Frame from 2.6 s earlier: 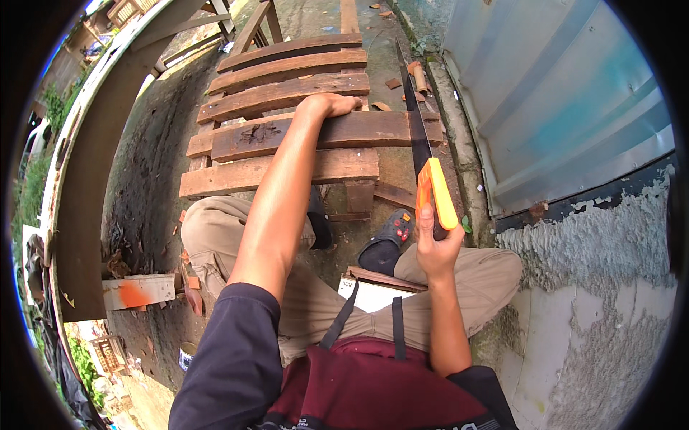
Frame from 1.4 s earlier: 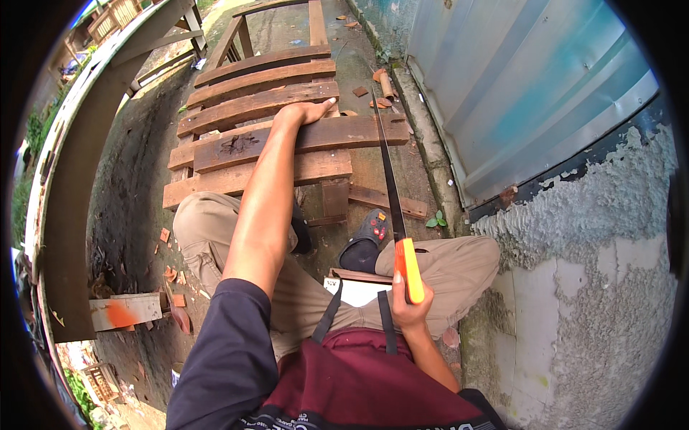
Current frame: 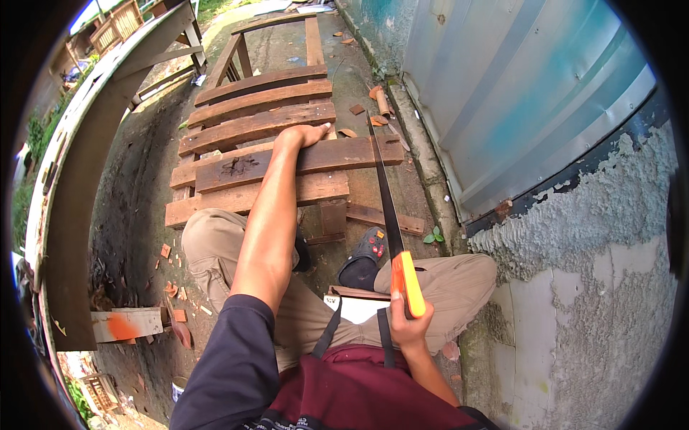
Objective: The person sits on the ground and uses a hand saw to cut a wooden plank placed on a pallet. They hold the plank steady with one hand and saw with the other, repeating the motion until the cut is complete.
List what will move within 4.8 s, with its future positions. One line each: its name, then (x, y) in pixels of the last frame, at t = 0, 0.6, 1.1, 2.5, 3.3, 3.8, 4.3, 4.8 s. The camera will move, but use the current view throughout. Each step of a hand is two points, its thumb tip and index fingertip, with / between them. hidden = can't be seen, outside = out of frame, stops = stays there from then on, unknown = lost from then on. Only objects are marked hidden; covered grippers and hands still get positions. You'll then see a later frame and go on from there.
hand saw with orange-yellow handle: (392, 228) (394, 247) (389, 228) (387, 226) (384, 161) (388, 205) (396, 247) (383, 191)
right hand: (394, 293)/(393, 293) (396, 310)/(397, 297) (391, 295)/(390, 297) (392, 292)/(393, 297) (380, 211)/(381, 213) (388, 265)/(386, 270) (394, 305)/(393, 308) (383, 250)/(384, 259)

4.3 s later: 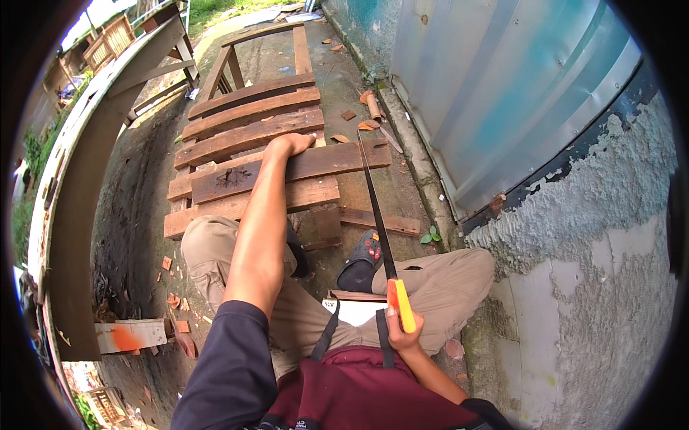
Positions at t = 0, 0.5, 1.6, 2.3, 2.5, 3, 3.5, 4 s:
hand saw with orange-yellow handle: (385, 247) (368, 193) (368, 184) (364, 179) (378, 241) (369, 207) (363, 171) (366, 166)
right hand: (388, 305)/(388, 308) (373, 251)/(374, 259) (373, 242)/(374, 253) (368, 240)/(371, 247) (382, 306)/(383, 306) (371, 267)/(374, 272) (364, 229)/(367, 234) (370, 217)/(372, 228)

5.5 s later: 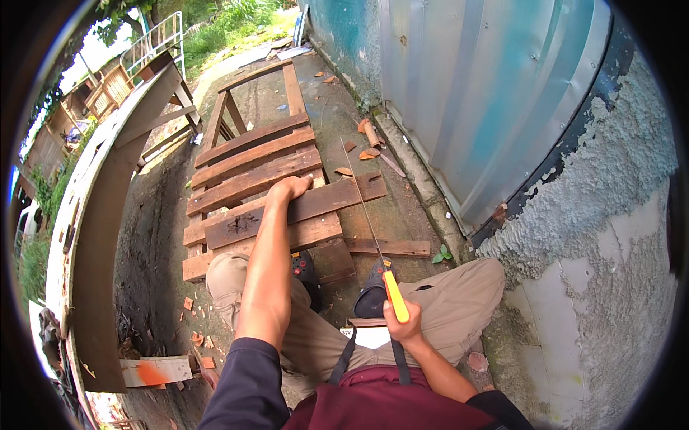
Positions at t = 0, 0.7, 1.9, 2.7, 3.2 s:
hand saw with orange-yellow handle: (377, 243) (390, 270) (414, 253) (421, 260) (421, 256)
left hand: (313, 175)/(300, 185) (317, 173)/(303, 183) (351, 199)/(332, 170) (353, 200)/(332, 170) (341, 206)/(311, 183)
right hand: (387, 306)/(387, 307) (401, 333)/(403, 334) (414, 298)/(414, 304) (418, 296)/(419, 304) (419, 292)/(423, 299)

